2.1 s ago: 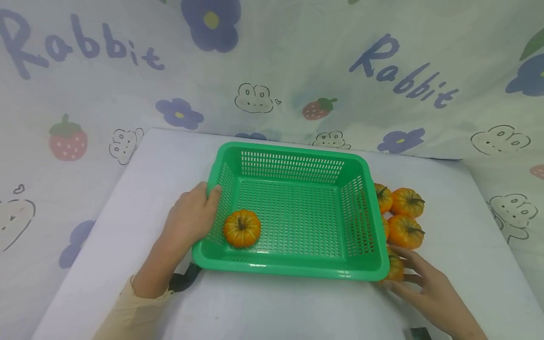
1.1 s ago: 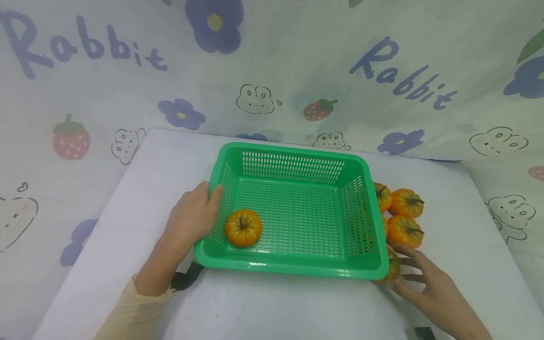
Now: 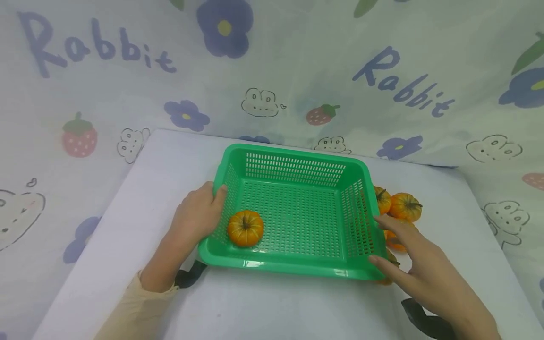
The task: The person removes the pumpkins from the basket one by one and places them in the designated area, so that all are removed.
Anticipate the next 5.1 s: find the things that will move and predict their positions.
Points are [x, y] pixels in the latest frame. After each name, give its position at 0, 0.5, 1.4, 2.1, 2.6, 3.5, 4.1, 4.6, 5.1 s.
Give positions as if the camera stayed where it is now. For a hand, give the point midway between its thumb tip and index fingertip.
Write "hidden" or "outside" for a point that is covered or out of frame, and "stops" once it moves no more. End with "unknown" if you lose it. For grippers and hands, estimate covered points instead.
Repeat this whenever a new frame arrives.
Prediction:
right hand: [370, 241] [318, 231] [243, 223] [243, 227] [244, 227] stops

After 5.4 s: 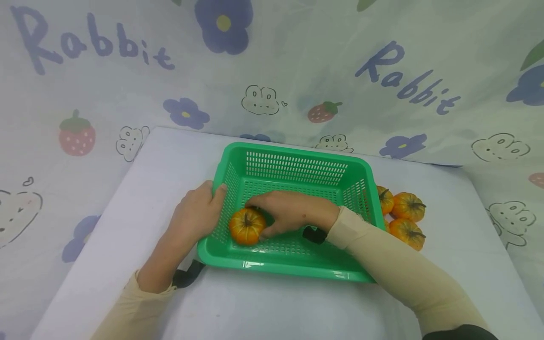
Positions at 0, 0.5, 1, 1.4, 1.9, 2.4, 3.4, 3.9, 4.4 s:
small orange pumpkin: [247, 227] [250, 227] [248, 230] [248, 230] [249, 228] [249, 220] [289, 219] [347, 232] [393, 244]
right hand: [246, 224] [247, 221] [245, 229] [244, 230] [244, 228] [246, 218] [288, 219] [347, 233] [394, 247]

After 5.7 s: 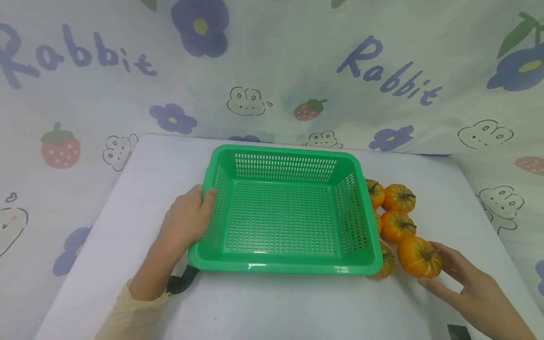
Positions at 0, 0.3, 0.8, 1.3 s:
small orange pumpkin: [419, 257] [417, 260] [410, 262] [408, 263]
right hand: [423, 262] [420, 267] [413, 268] [411, 269]

